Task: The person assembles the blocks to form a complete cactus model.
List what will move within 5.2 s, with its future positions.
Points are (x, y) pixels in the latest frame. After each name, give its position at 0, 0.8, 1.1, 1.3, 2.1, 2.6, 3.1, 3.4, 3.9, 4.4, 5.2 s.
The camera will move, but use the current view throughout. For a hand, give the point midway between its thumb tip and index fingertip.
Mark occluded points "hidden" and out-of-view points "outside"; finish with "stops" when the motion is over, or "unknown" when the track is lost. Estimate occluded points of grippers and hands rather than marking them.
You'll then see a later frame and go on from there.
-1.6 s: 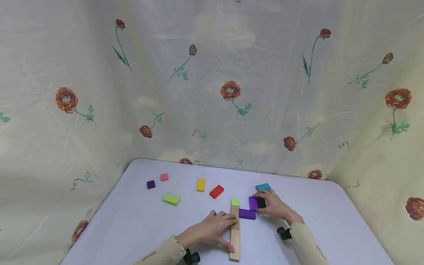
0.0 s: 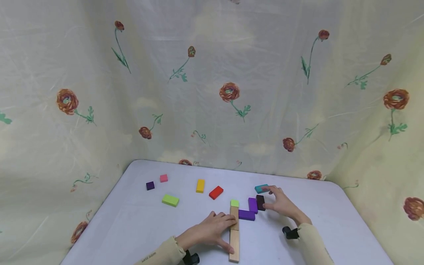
dark brown block: (260, 202) (260, 202) (262, 201) (262, 198) (254, 189) (252, 190) stops
right hand: (263, 193) (263, 198) (265, 197) (265, 193) (257, 185) (254, 186) (254, 186) (253, 186) (254, 187) (257, 185) (255, 209)

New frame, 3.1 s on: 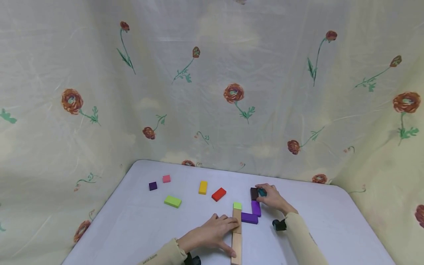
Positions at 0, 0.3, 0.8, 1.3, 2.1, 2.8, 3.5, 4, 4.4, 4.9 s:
right hand: (257, 188) (257, 188) (258, 190) (260, 188) (259, 212) (258, 214) (264, 198) (273, 184) (270, 187) (270, 189)

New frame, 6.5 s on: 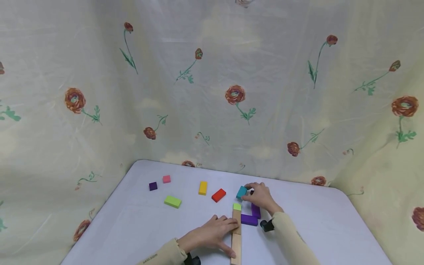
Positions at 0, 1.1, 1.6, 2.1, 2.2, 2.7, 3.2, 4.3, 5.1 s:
left hand: (241, 233) (241, 232) (241, 233) (240, 233) (240, 233) (241, 233) (241, 233) (231, 196) (224, 191)
right hand: (245, 189) (242, 191) (241, 192) (241, 192) (241, 192) (254, 183) (262, 195) (258, 200) (258, 201)

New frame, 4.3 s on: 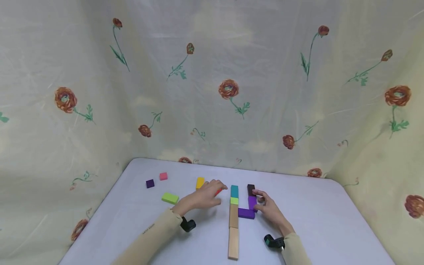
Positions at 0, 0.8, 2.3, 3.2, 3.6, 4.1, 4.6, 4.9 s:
red block: (219, 191) (216, 190) (225, 178) (234, 179) stops
left hand: (228, 191) (221, 186) (229, 175) (238, 175) (238, 176) (239, 176) (236, 182) (233, 195)

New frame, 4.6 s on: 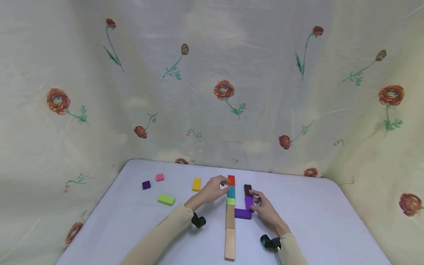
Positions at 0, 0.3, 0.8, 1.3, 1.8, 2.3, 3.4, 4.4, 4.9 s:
small pink cube: (160, 177) (160, 177) (160, 177) (160, 177) (160, 177) (160, 177) (198, 169) (217, 180) (218, 180)
left hand: (233, 183) (229, 196) (208, 198) (170, 174) (166, 173) (166, 174) (203, 168) (221, 178) (222, 179)

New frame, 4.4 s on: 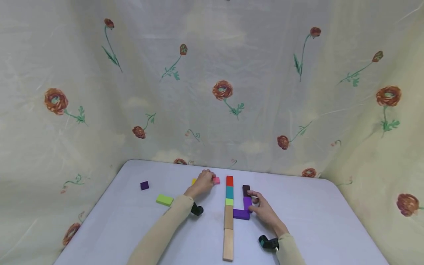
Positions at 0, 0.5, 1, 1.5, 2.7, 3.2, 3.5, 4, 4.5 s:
small pink cube: (216, 180) (216, 180) (219, 177) (226, 172) (231, 173) stops
left hand: (220, 178) (221, 179) (223, 176) (229, 173) (232, 174) (233, 175) (233, 175) (232, 176) (224, 175)

